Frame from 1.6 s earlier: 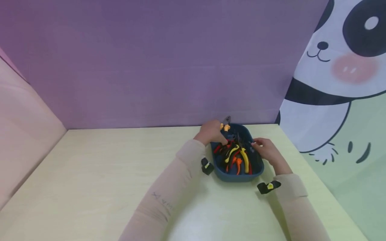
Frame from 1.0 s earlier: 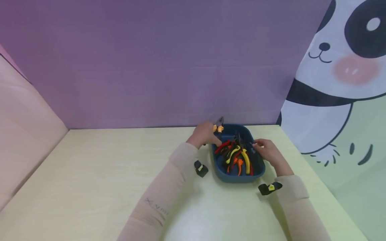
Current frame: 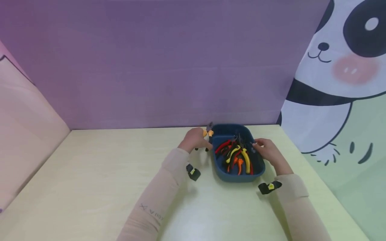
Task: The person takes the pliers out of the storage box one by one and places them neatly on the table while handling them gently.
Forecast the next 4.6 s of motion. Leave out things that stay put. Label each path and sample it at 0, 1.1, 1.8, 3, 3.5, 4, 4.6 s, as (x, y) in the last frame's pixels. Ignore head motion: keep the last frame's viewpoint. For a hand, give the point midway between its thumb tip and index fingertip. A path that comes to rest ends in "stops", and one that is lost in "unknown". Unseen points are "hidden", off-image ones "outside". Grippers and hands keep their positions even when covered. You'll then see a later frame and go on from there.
pliers with black and orange handles: (207, 134) (198, 143) (197, 146) (197, 147) (195, 146) (199, 149) (199, 147)
left hand: (208, 145) (201, 151) (199, 154) (200, 156) stops

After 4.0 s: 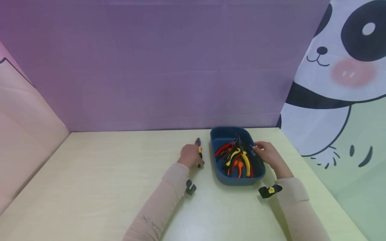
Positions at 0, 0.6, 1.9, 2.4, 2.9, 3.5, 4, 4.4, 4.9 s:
left hand: (201, 161) (200, 160) (200, 155) (205, 152) (216, 154) (226, 158) (235, 160) (238, 162) (242, 162)

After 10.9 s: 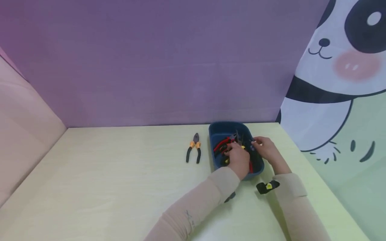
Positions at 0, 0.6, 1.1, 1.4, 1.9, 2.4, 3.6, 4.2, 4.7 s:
pliers with yellow and black handles: (242, 147) (242, 146) (243, 145) (243, 145) (244, 145) (245, 144) (245, 142) (243, 140) (235, 134)
left hand: (242, 153) (245, 154) (244, 150) (242, 147) (242, 146) (242, 145) (246, 151) (245, 148) (238, 145)

